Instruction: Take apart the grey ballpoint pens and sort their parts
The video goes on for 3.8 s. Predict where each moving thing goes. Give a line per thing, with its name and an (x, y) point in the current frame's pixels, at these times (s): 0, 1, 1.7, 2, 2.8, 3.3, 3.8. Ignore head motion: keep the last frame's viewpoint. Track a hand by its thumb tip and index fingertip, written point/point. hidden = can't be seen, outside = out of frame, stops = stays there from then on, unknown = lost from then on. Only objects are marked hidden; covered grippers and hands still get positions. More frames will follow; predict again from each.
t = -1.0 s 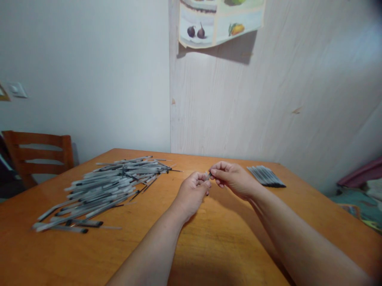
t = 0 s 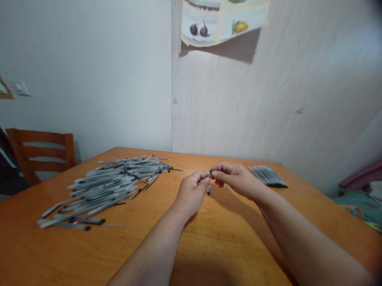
grey ballpoint pen: (205, 176) (206, 179) (206, 179) (207, 179) (206, 181) (203, 179) (194, 186)
black pen end cap: (212, 172) (213, 175) (213, 175) (214, 175) (210, 174) (208, 174) (197, 173)
left hand: (210, 179)/(214, 180) (210, 182)/(215, 184) (212, 183)/(216, 184) (210, 181)/(215, 184) (210, 183)/(215, 185) (208, 180)/(209, 183) (199, 180)/(199, 183)
right hand: (213, 175)/(211, 176) (214, 175)/(218, 182) (210, 172)/(219, 186) (216, 169)/(220, 182) (210, 174)/(217, 184) (218, 164)/(222, 180) (235, 162)/(236, 171)

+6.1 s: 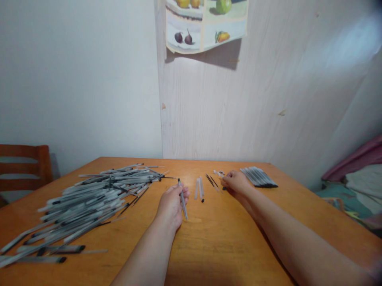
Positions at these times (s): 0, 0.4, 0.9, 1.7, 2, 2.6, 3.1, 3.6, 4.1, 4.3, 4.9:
grey ballpoint pen: (183, 199) (181, 195) (181, 191) (185, 194) (186, 194) (191, 193) (192, 191) (191, 190) stops
black pen end cap: (178, 180) (172, 178) (167, 178) (170, 178) (172, 178) stops
clear pen tip cone: (223, 176) (214, 190) (200, 213) (200, 211) (201, 210) (206, 207) (208, 202) stops
left hand: (183, 186)/(184, 186) (178, 184)/(178, 182) (173, 182)/(173, 181) (178, 182)/(177, 181) (180, 182)/(179, 181) (184, 183)/(183, 182) (186, 183)/(187, 184) stops
right hand: (224, 180)/(227, 184) (215, 192)/(218, 194) (200, 216)/(208, 220) (202, 214)/(207, 218) (204, 214)/(208, 217) (203, 206)/(205, 203) (207, 203)/(208, 207) stops

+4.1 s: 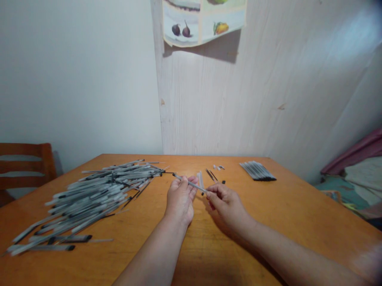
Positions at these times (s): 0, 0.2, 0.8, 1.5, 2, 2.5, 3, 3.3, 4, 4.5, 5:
grey ballpoint pen: (192, 184) (191, 183) (190, 183) (199, 178) (205, 185) (204, 188) (207, 188) (207, 190) (250, 160) (254, 166) (250, 169)
black pen end cap: (174, 174) (174, 174) (173, 173) (204, 169) (216, 182) (216, 187) hidden hidden hidden hidden hidden
left hand: (186, 177)/(187, 178) (186, 178)/(187, 179) (186, 177)/(187, 177) (203, 181)/(206, 178) (203, 189)/(208, 186) (203, 192)/(210, 190) (203, 192)/(210, 190) (205, 192)/(211, 187) (196, 183)/(194, 173) (196, 184)/(194, 176) (196, 184)/(193, 178)
right hand: (207, 193)/(207, 198) (208, 193)/(207, 198) (206, 194)/(206, 197) (217, 180)/(214, 180) (218, 185)/(213, 182) (217, 188)/(212, 189) (218, 190)/(215, 190) (219, 193)/(217, 194) (259, 166)/(257, 169) (262, 173)/(263, 176) (260, 174)/(261, 177)

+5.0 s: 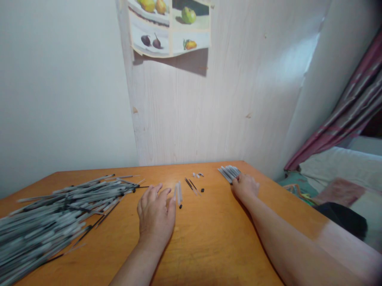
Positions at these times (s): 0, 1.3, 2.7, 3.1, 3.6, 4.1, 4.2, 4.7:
translucent grey pen barrel: (176, 191) (176, 191) (176, 191) (176, 191) (172, 191) (168, 203) (169, 203) (175, 204)
left hand: (172, 199)/(169, 191) (173, 199)/(171, 191) (162, 198)/(164, 194) (164, 197)/(165, 196) (164, 197)/(166, 197) (164, 201)/(168, 196) (165, 203)/(171, 196) (177, 205)/(182, 203)
right hand: (236, 179)/(237, 181) (243, 175)/(242, 180) (195, 192)/(196, 196) (179, 198)/(183, 202) (173, 200)/(179, 200) (172, 203)/(177, 205) (172, 204)/(178, 206) (183, 201)/(185, 204)

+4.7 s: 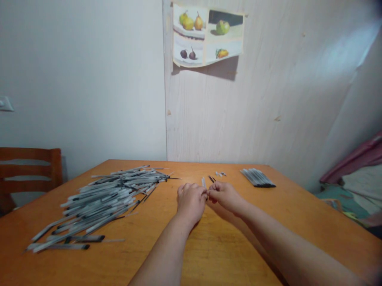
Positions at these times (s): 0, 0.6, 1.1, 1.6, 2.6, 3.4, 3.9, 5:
translucent grey pen barrel: (207, 191) hidden hidden (197, 183) (199, 197) (201, 196) (202, 196) (197, 195)
black ink refill: (215, 180) (215, 180) (216, 183) (210, 178) (211, 172) (223, 175) (219, 180) hidden
left hand: (205, 195)/(208, 195) (196, 187)/(197, 186) (196, 187)/(198, 187) (199, 183)/(201, 184) (204, 182)/(204, 182) (209, 189)/(209, 191) (211, 193)/(210, 194) (203, 186)/(204, 189)
right hand: (210, 193)/(212, 195) (226, 193)/(227, 193) (226, 194)/(226, 194) (220, 190)/(223, 195) (225, 169)/(227, 171) (234, 164)/(238, 164) (230, 166)/(232, 168) (213, 192)/(208, 191)

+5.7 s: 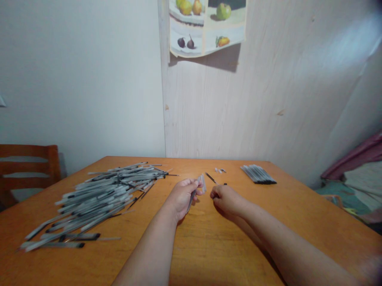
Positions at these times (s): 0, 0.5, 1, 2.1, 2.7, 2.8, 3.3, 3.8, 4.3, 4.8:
translucent grey pen barrel: (192, 197) (195, 199) (198, 199) (199, 198) (200, 197) (200, 197) (203, 196) (201, 196) (204, 195) (204, 194)
left hand: (200, 183)/(201, 185) (204, 185)/(205, 188) (208, 188)/(209, 192) (210, 190)/(210, 193) (209, 191)/(210, 194) (209, 191)/(210, 194) (214, 192)/(211, 198) (211, 190)/(211, 195) stops
right hand: (218, 201)/(212, 201) (215, 180)/(215, 182) (213, 180)/(214, 183) (210, 183)/(213, 186) (209, 183)/(212, 186) (209, 183)/(211, 186) (208, 183)/(215, 194) (211, 182)/(213, 190) (211, 181)/(214, 194) (210, 184)/(216, 193)

